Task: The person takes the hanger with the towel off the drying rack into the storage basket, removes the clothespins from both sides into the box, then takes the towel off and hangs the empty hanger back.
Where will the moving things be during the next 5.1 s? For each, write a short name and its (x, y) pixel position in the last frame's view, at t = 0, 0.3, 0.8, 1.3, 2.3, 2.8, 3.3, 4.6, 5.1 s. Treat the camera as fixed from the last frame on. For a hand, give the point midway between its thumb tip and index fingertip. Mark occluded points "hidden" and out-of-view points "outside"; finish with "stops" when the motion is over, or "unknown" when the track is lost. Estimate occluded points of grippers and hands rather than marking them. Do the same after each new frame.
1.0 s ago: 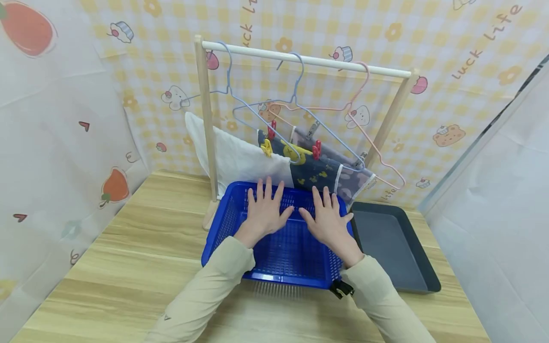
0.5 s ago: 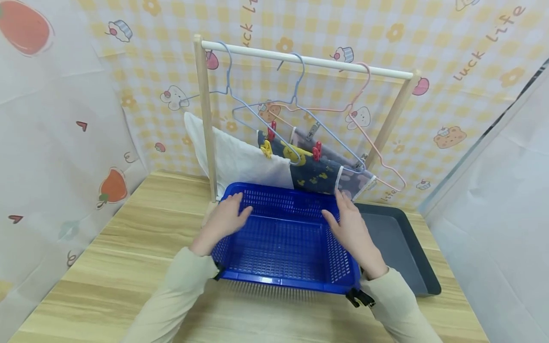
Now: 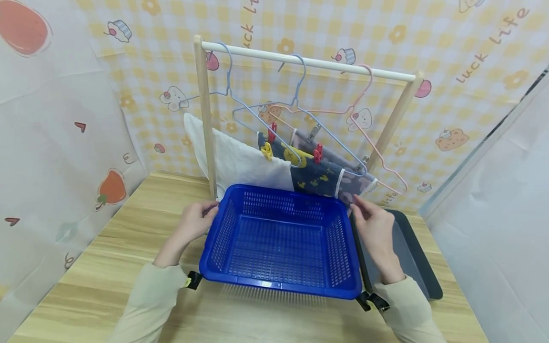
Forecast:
pink wire hanger: (353, 110) (353, 110) (352, 109) (352, 109) (425, 107) (452, 113) (490, 122) (310, 164) (304, 176)
gray towel with pink letters: (338, 167) (338, 167) (338, 166) (338, 166) (393, 194) (401, 207) (411, 224) (294, 246) (294, 254)
gray clothespin: (364, 165) (364, 165) (363, 164) (363, 164) (446, 171) (465, 186) (492, 206) (342, 218) (342, 229)
gray clothespin: (314, 131) (314, 131) (314, 131) (315, 132) (374, 137) (383, 147) (395, 160) (268, 205) (268, 221)
left hand: (213, 207) (206, 218) (210, 225) (213, 228) (212, 225) (212, 225) (213, 225) (198, 196) (205, 210)
right hand: (353, 200) (374, 176) (379, 148) (371, 146) (461, 147) unknown

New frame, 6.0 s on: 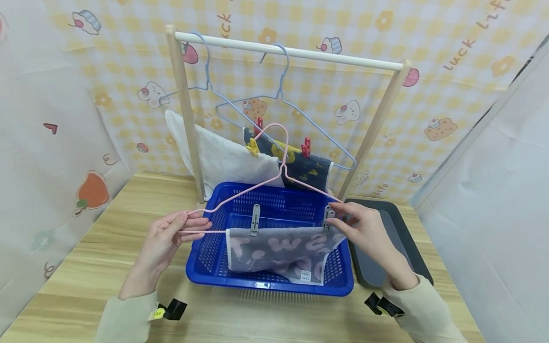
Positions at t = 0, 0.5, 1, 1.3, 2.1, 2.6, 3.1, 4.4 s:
gray clothespin: (329, 219) (330, 218) (363, 209) (382, 214) hidden hidden hidden (360, 227)
right hand: (327, 214) (331, 210) (361, 202) (379, 206) (364, 216) (361, 222) (362, 221) (296, 199)

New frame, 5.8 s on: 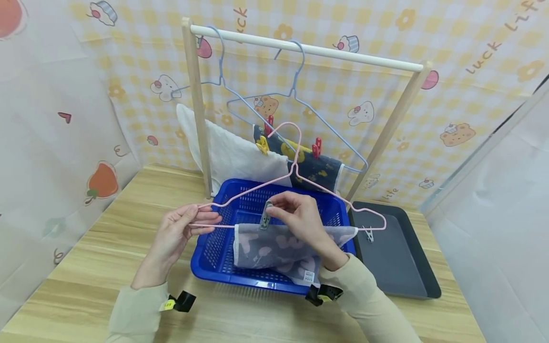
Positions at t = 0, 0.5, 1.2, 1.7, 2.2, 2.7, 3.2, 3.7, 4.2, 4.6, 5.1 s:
pink wire hanger: (295, 167) (295, 169) (291, 168) (288, 168) (288, 168) (288, 168) (283, 158) (285, 154) (285, 151) (282, 144) (279, 147)
gray towel with pink letters: (283, 252) (285, 251) (289, 249) (289, 250) (289, 250) (290, 250) (289, 242) (288, 241) (280, 237) stops
gray clothespin: (266, 215) (289, 205) (371, 216) (385, 212) (384, 220) (383, 228) (382, 236) stops
left hand: (200, 208) (200, 208) (200, 208) (194, 209) (194, 209) (195, 208) (191, 204) (193, 200) (192, 191) (187, 188) (185, 188)
right hand: (265, 206) (289, 201) (369, 212) (383, 207) (382, 222) (380, 229) (368, 219) (335, 229) (325, 245) (318, 244) (325, 239)

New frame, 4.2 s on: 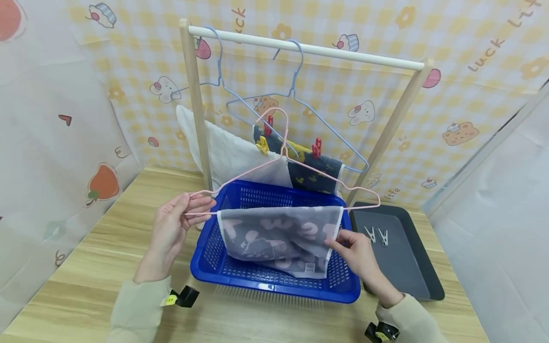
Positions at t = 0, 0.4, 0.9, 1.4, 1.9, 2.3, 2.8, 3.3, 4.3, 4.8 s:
pink wire hanger: (284, 152) (281, 145) (279, 147) (285, 152) (280, 149) (277, 147) (279, 151) (278, 144) (297, 168) (311, 179)
gray towel with pink letters: (280, 238) (279, 237) (277, 237) (282, 241) (287, 240) (290, 237) (285, 239) (271, 258) stops
left hand: (191, 193) (185, 190) (184, 189) (189, 191) (185, 191) (184, 190) (185, 191) (183, 187) (195, 199) (210, 206)
right hand: (326, 246) (318, 245) (325, 241) (332, 227) (331, 232) (327, 236) (335, 227) (315, 256) (360, 217) (371, 233)

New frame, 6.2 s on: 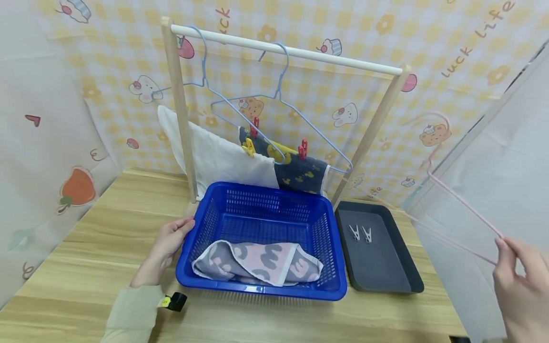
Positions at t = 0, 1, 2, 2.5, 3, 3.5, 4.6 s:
pink wire hanger: (428, 167) (372, 114) (366, 111) stops
blue wire hanger: (278, 94) (278, 94) (277, 93) (306, 84) (360, 65) (391, 79) (295, 161)
navy towel with yellow prints: (292, 167) (292, 167) (292, 167) (301, 162) (329, 159) (341, 192) (287, 240)
red clothespin: (303, 150) (303, 150) (301, 150) (327, 145) (368, 142) (396, 171) (325, 215)
red clothespin: (255, 127) (255, 127) (253, 127) (272, 118) (305, 104) (316, 129) (254, 198)
left hand: (190, 221) (190, 221) (190, 222) (190, 221) (191, 222) (191, 221) (180, 198)
right hand: (508, 239) (413, 169) (303, 123) (331, 115) (383, 106) (420, 128) (329, 189)

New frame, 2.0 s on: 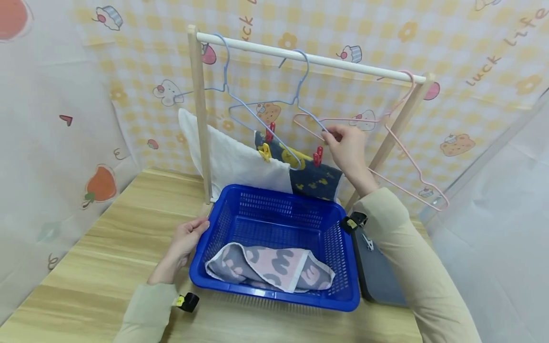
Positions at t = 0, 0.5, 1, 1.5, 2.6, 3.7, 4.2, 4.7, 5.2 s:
blue wire hanger: (296, 100) (326, 91) (383, 74) (416, 89) (313, 168) (294, 206) (294, 198) (294, 196) (292, 194)
navy towel with yellow prints: (307, 173) (317, 168) (346, 167) (359, 201) (300, 247) (288, 269) stops
red clothespin: (317, 156) (344, 153) (387, 151) (416, 182) (340, 223) (324, 265) (324, 251) (323, 248) (325, 247)
red clothespin: (270, 132) (291, 124) (326, 112) (336, 136) (270, 203) (258, 247) (262, 237) stops
left hand: (204, 223) (204, 222) (206, 223) (205, 222) (197, 200) (203, 227) (206, 220) stops
right hand: (321, 129) (349, 122) (405, 115) (444, 139) (345, 197) (321, 234) (322, 218) (317, 237) (321, 237)

